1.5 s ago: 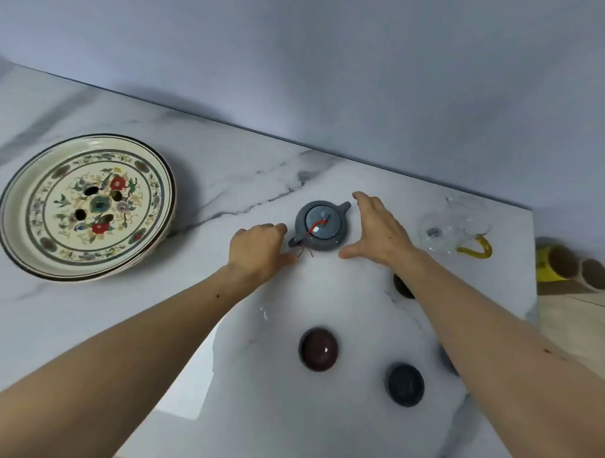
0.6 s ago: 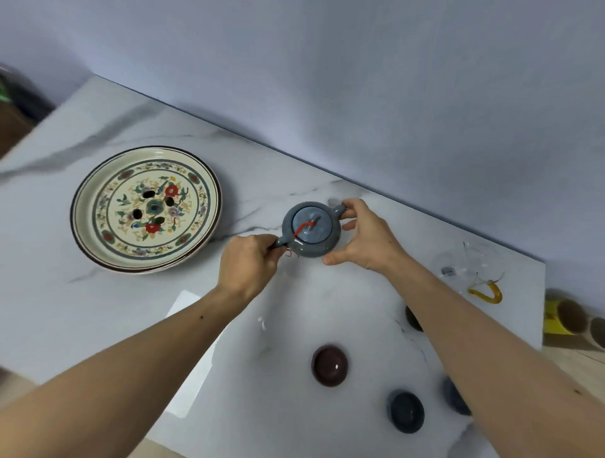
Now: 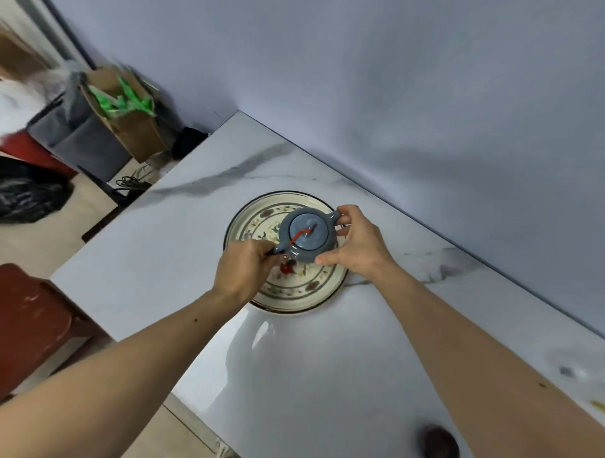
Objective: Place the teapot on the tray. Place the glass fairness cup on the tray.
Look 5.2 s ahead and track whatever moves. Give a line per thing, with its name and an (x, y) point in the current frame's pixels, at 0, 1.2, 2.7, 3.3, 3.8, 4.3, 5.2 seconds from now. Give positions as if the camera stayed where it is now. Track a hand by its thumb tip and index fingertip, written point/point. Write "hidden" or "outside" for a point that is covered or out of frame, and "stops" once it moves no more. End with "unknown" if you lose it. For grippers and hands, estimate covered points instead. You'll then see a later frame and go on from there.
blue-gray teapot with red cord: (307, 234) (277, 214) stops
glass pitcher with yellow handle: (579, 370) (579, 370) (573, 363) (538, 325) (381, 247) (319, 230) (318, 226)
left hand: (280, 255)/(274, 261) (263, 217)/(263, 196) (532, 383)/(531, 368) (494, 347)/(492, 331) (332, 285)/(330, 273) (267, 270)/(269, 260) (323, 284)/(323, 277)
right hand: (312, 263)/(333, 215) (311, 244)/(330, 212) outside (601, 370)/(596, 378) (415, 272)/(415, 283) (340, 245)/(345, 250) (390, 291)/(398, 284)

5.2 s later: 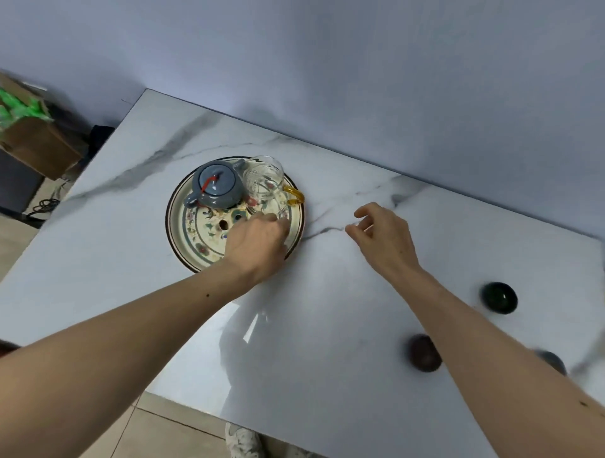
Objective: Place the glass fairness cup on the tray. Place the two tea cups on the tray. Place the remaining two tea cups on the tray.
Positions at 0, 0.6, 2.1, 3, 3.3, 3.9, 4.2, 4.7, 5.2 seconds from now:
maroon tea cup: (424, 352) (424, 352) (379, 333) (201, 235) (205, 230) (204, 228) (202, 227) stops
dark gray tea cup: (495, 390) (495, 390) (454, 342) (258, 236) (257, 231) stops
left hand: (283, 238)/(281, 231) (422, 339)/(421, 319) (386, 360)/(370, 318) (205, 254)/(187, 226) (207, 247)/(190, 219) (196, 244)/(184, 215) (227, 239)/(225, 215) (417, 322)/(415, 296) (513, 338)/(511, 309)
right hand: (349, 225)/(355, 216) (507, 362)/(516, 347) (443, 369)/(465, 330) (242, 258)/(261, 223) (242, 250)/(259, 218) (249, 256)/(268, 220) (301, 270)/(316, 241) (485, 372)/(496, 341) (565, 400)/(590, 381)

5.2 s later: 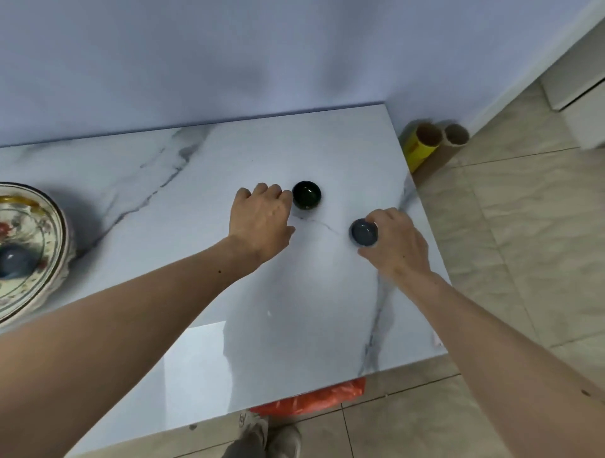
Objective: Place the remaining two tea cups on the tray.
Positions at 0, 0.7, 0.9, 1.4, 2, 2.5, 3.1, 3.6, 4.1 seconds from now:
dark green tea cup: (306, 195) (309, 195) (309, 195) (286, 202) (122, 258) outside outside outside outside
blue tea cup: (364, 232) (363, 232) (362, 232) (347, 221) (186, 233) (11, 286) outside outside outside
left hand: (291, 224)/(282, 200) (308, 212)/(297, 185) (312, 209)/(297, 187) (287, 217)/(271, 192) (136, 280)/(94, 249) outside outside outside outside
right hand: (360, 250)/(369, 224) (356, 251)/(367, 222) (356, 249)/(365, 220) (342, 240)/(349, 210) (190, 259)/(186, 219) (10, 322)/(10, 267) outside outside/(5, 271) outside

